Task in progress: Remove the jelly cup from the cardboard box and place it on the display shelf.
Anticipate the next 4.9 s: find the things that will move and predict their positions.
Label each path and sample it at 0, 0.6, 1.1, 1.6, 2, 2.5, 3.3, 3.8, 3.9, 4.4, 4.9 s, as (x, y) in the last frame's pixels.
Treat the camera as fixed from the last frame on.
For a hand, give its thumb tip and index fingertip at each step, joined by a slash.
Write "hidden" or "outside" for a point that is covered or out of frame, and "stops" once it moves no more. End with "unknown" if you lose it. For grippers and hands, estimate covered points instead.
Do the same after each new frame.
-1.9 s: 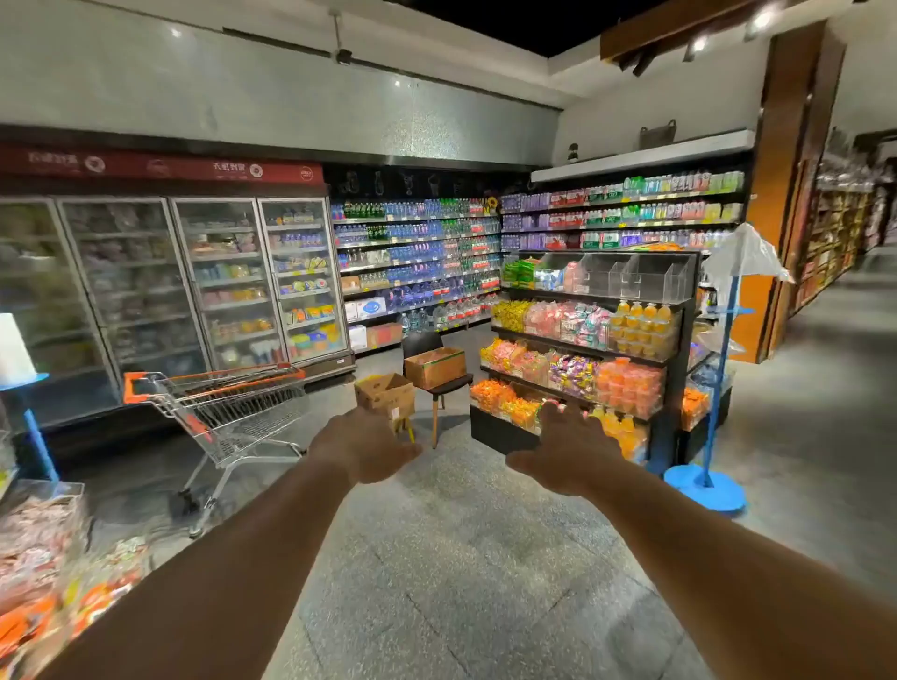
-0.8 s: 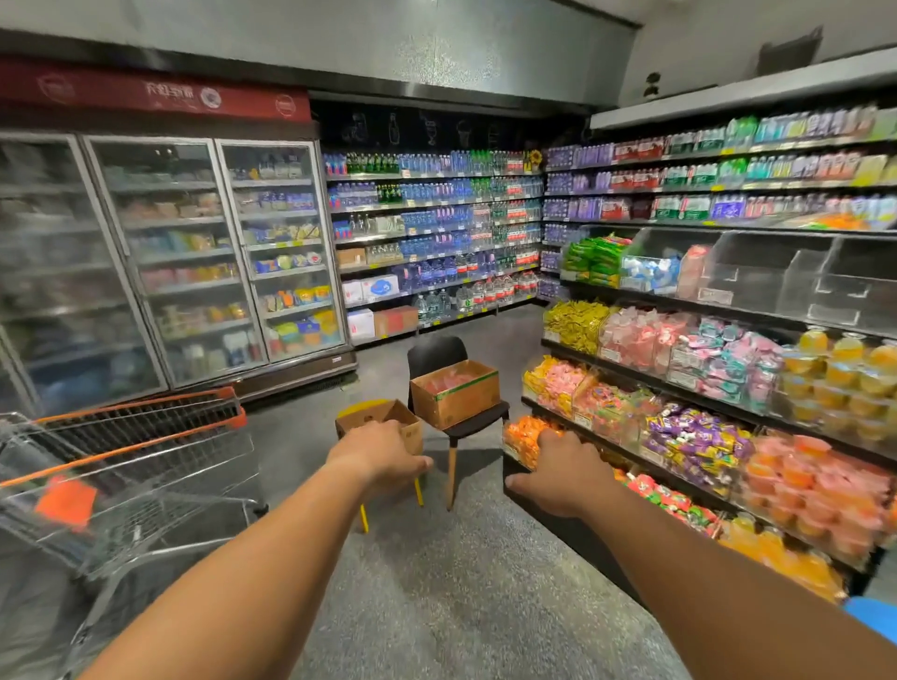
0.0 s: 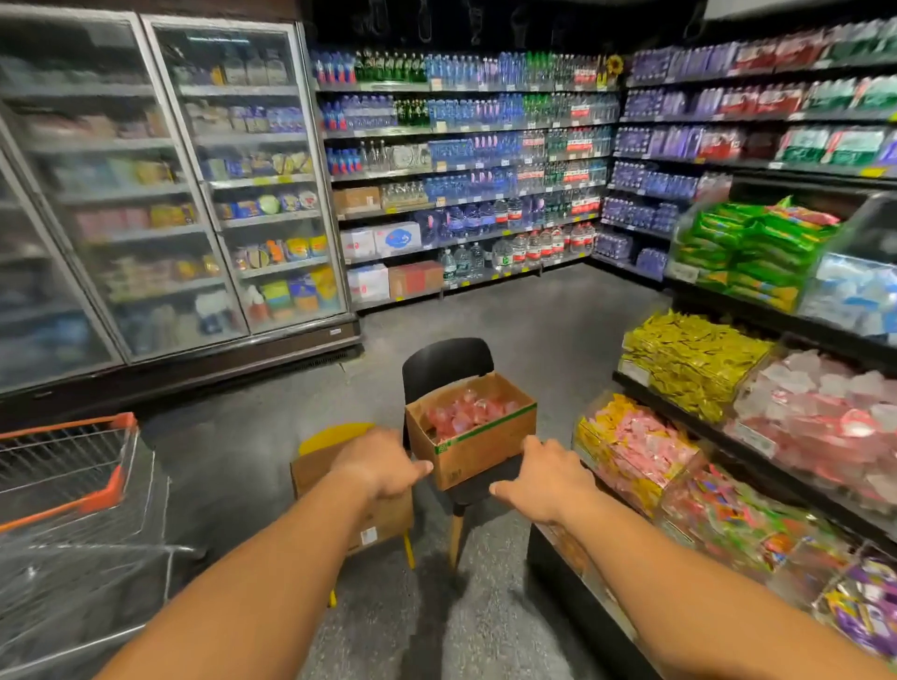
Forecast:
red jelly cup: hidden hidden (443, 382) (439, 405) (441, 390) (477, 309) (893, 260) outside outside outside outside
red jelly cup: hidden hidden hidden hidden (462, 378) (503, 298) outside outside outside outside outside
left hand: (434, 466)/(406, 460) (455, 365)/(439, 371) (452, 381)/(440, 393) (445, 395)/(442, 405) (441, 386)/(433, 394) (486, 311)/(471, 305) outside/(886, 251) outside outside outside outside
right hand: (486, 487)/(525, 454) (476, 369)/(492, 361) (469, 377)/(479, 369) (462, 395)/(460, 392) (465, 380)/(460, 371) (501, 309)/(509, 298) outside outside outside outside outside

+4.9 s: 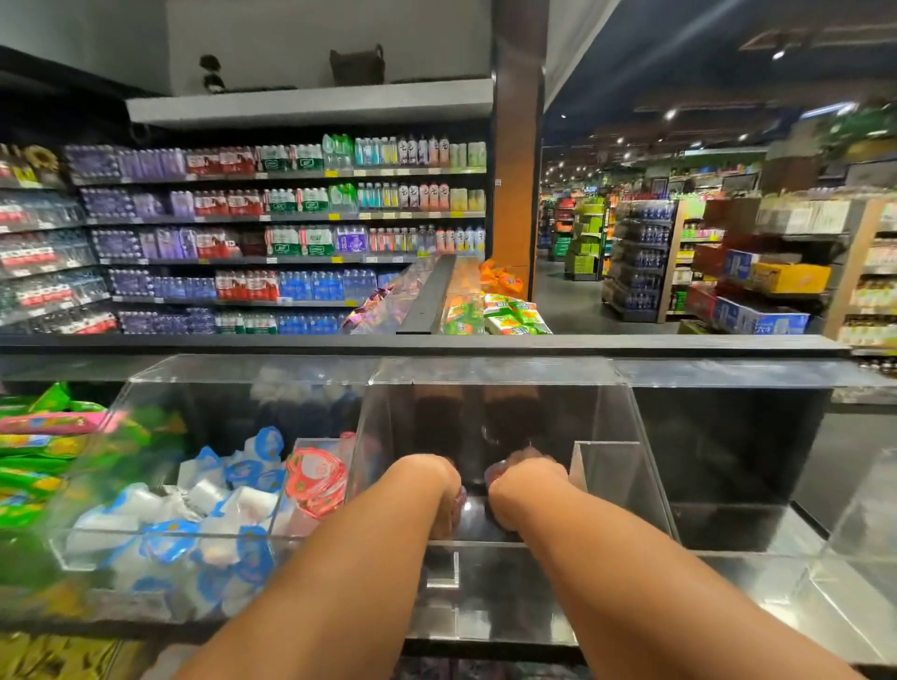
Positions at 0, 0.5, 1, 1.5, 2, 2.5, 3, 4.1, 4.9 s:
red jelly cup: (455, 502) (446, 519) (445, 513) (445, 508) (523, 490) (509, 498) stops
red jelly cup: (502, 474) (538, 514) (557, 482) (562, 488) stops
left hand: (444, 535)/(443, 514) (530, 534)/(539, 468) (558, 516)/(546, 499) (443, 512)/(429, 514) (512, 501)/(492, 487) (426, 456)/(414, 431) unknown
right hand: (516, 513)/(496, 490) (533, 446)/(554, 424) (666, 381)/(677, 395) (572, 398)/(583, 401) (628, 427)/(642, 432) (420, 398)/(436, 402) unknown

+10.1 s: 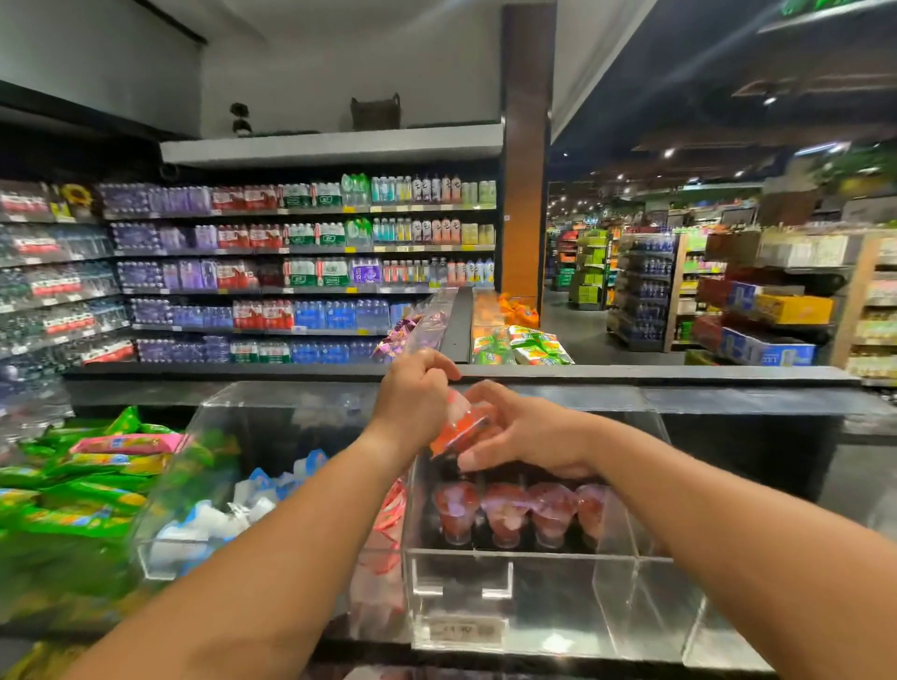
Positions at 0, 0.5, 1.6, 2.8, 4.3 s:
red jelly cup: (457, 425) (552, 534) (566, 558) stops
left hand: (441, 376)/(461, 375) (448, 406)/(452, 407) (363, 473)/(357, 461) unknown
right hand: (454, 471)/(452, 420) (544, 546)/(552, 517) (512, 490)/(514, 482) unknown

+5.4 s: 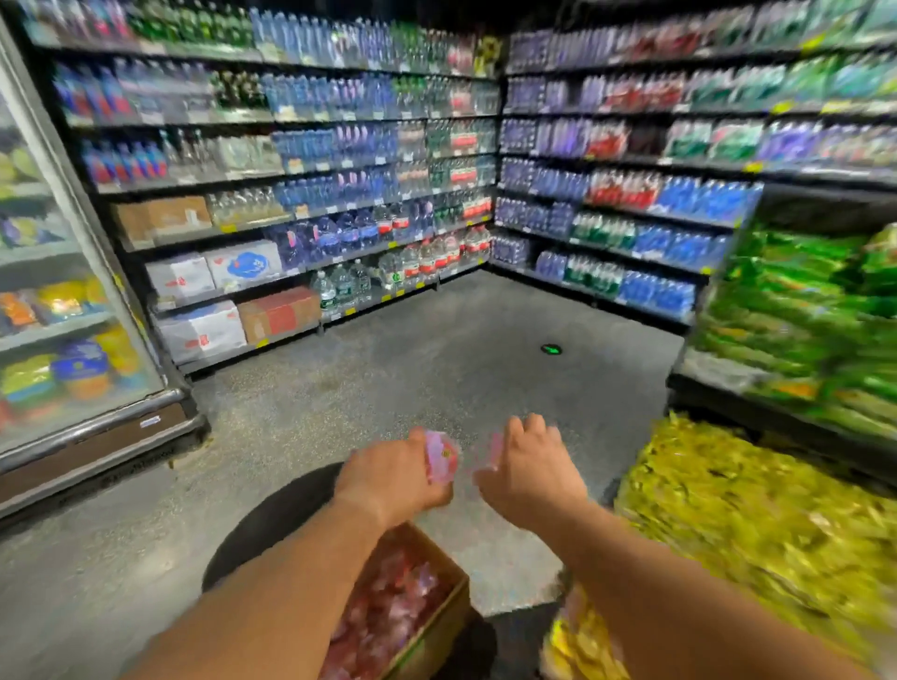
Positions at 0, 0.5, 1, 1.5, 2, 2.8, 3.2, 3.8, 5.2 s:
red jelly cup: (496, 450) outside hidden hidden outside outside stops
red jelly cup: (439, 457) outside hidden hidden outside outside outside outside outside
left hand: (452, 446)/(429, 448) outside unknown
right hand: (487, 460)/(505, 449) outside unknown

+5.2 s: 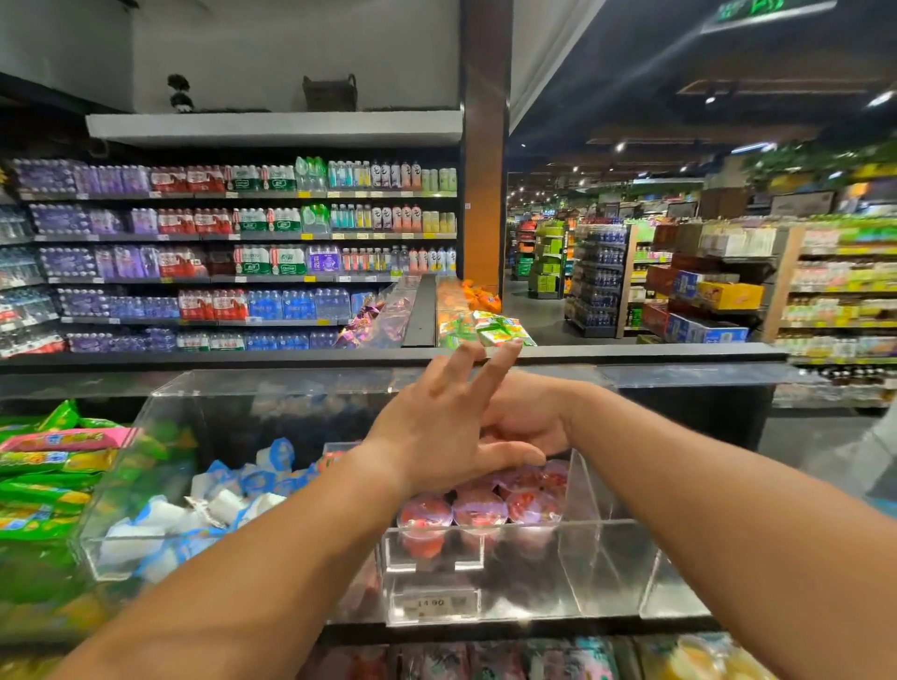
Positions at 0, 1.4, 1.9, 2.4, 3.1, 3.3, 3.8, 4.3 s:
left hand: (543, 449)/(518, 334) (380, 445)/(354, 396) (363, 455)/(341, 406) (368, 456)/(349, 416) (279, 530)/(242, 472) outside unknown
right hand: (471, 433)/(461, 428) (531, 546)/(520, 521) (534, 517)/(518, 513) (533, 503)/(526, 519) (421, 482)/(420, 475) outside/(240, 645) unknown

